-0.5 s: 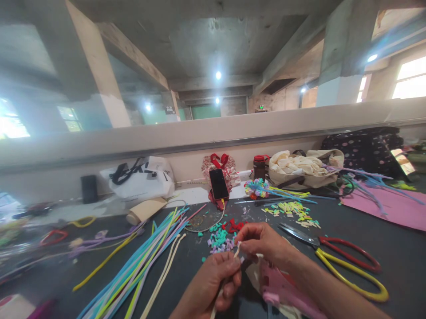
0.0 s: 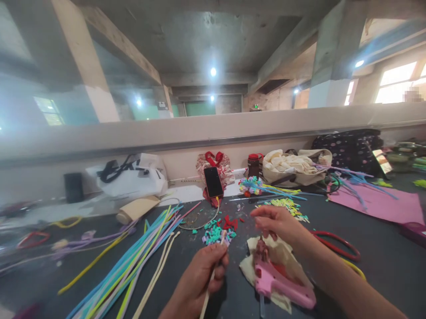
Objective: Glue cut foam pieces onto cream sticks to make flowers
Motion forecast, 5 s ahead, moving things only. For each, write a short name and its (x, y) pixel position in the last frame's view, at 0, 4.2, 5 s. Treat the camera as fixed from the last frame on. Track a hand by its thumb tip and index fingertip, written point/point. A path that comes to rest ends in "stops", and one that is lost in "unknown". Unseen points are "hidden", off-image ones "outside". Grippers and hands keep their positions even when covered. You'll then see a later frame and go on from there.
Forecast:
cream stick with lilac foam flower tip: (213, 275) (208, 272) (219, 265)
pink hot glue gun: (278, 282) (280, 273) (273, 290)
left hand: (229, 245)/(227, 261) (228, 243)/(229, 267) (238, 252)/(238, 273)
right hand: (255, 225)/(251, 223) (285, 287)/(277, 274) (253, 264)/(247, 265)

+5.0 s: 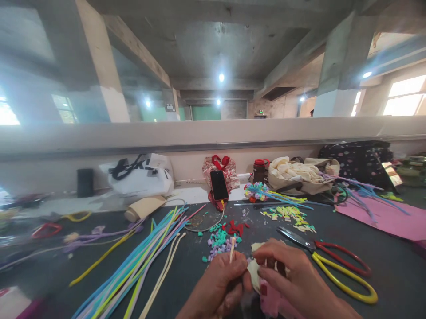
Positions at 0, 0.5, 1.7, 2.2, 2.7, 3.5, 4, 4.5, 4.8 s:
cream stick with lilac foam flower tip: (229, 268) (233, 266) (240, 290) (242, 289) (243, 287) (240, 274) (243, 271) stops
left hand: (249, 256)/(248, 277) (246, 255)/(251, 276) (252, 290)/(256, 312) (252, 288)/(257, 314) (257, 285)/(263, 313) (244, 265)/(253, 290) (256, 263)/(260, 292) (257, 265)/(262, 295) (255, 264)/(263, 296)
right hand: (263, 269)/(256, 269) (257, 252)/(258, 255) (254, 263)/(249, 267) (254, 261)/(252, 268) (255, 264)/(253, 273) (257, 244)/(248, 242) (251, 266)/(245, 258) stops

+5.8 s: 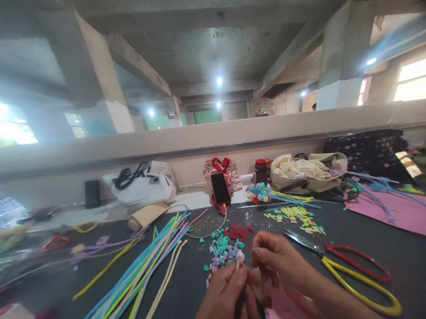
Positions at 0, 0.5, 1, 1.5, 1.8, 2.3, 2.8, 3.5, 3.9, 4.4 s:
left hand: (247, 264)/(258, 285) (248, 268)/(253, 290) (238, 274)/(243, 278) (239, 275)/(245, 279) (254, 278)/(254, 286) (248, 264)/(249, 282) (242, 266)/(247, 286) (247, 269)/(252, 292) (245, 263)/(246, 281) (251, 267)/(253, 278)
right hand: (252, 253)/(257, 259) (252, 266)/(248, 260) (250, 276)/(241, 263) (248, 270)/(243, 267) (249, 267)/(247, 265) (248, 269)/(243, 262) (251, 277)/(240, 251) (251, 274)/(246, 269) (251, 280)/(241, 253) (251, 264)/(245, 260)

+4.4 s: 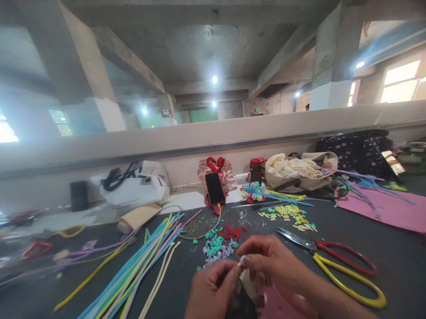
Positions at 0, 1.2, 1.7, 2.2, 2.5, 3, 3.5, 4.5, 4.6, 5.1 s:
cream stick with lilac foam flower tip: (234, 278) (224, 284) (231, 285) (234, 283) (230, 284) (227, 283) (193, 286) (189, 296) (189, 298) (185, 302)
left hand: (244, 268)/(245, 278) (232, 261)/(235, 271) (239, 269)/(243, 285) (245, 269)/(237, 275) (240, 265)/(238, 279) (235, 266)/(236, 274) (205, 246)/(206, 249) (202, 243)/(204, 248) (203, 243)/(204, 248) (201, 243)/(201, 253)
right hand: (243, 265)/(238, 260) (251, 238)/(258, 255) (242, 273)/(233, 254) (243, 270)/(240, 266) (249, 237)/(245, 244) (244, 248)/(242, 253) (249, 251)/(252, 252) (247, 249)/(232, 240) (241, 242)/(229, 238) (236, 249)/(231, 253)

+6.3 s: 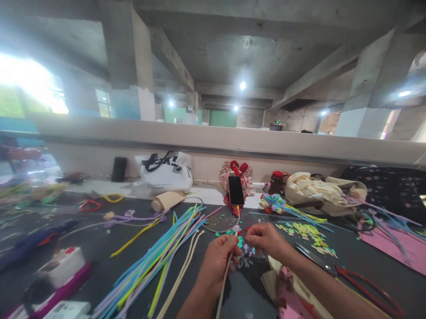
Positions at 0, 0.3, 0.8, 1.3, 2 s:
cream stick with lilac foam flower tip: (226, 270) (230, 270) (242, 270) (248, 274) (248, 287)
left hand: (240, 235)/(238, 247) (243, 238)/(241, 247) (253, 245)/(251, 254) (259, 252)/(255, 265) (261, 256)/(258, 263)
right hand: (247, 242)/(247, 244) (248, 241)/(245, 237) (253, 247)/(255, 253) (258, 254)/(259, 260) (300, 287)/(297, 286)

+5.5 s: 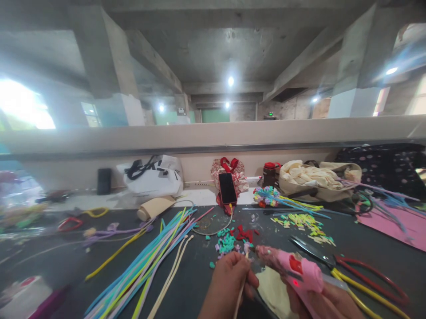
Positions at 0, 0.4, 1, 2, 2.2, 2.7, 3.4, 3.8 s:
cream stick with lilac foam flower tip: (242, 284) (236, 286) (246, 298) (251, 303) (250, 303) (249, 304) (249, 304) (247, 290)
pink hot glue gun: hidden (280, 297) (293, 313) stops
left hand: (250, 257)/(251, 273) (246, 256)/(248, 276) (262, 271)/(261, 296) (260, 290)/(267, 305) (260, 291)/(266, 306) (262, 292)/(267, 307) (261, 291)/(265, 306) (263, 273)/(258, 285)

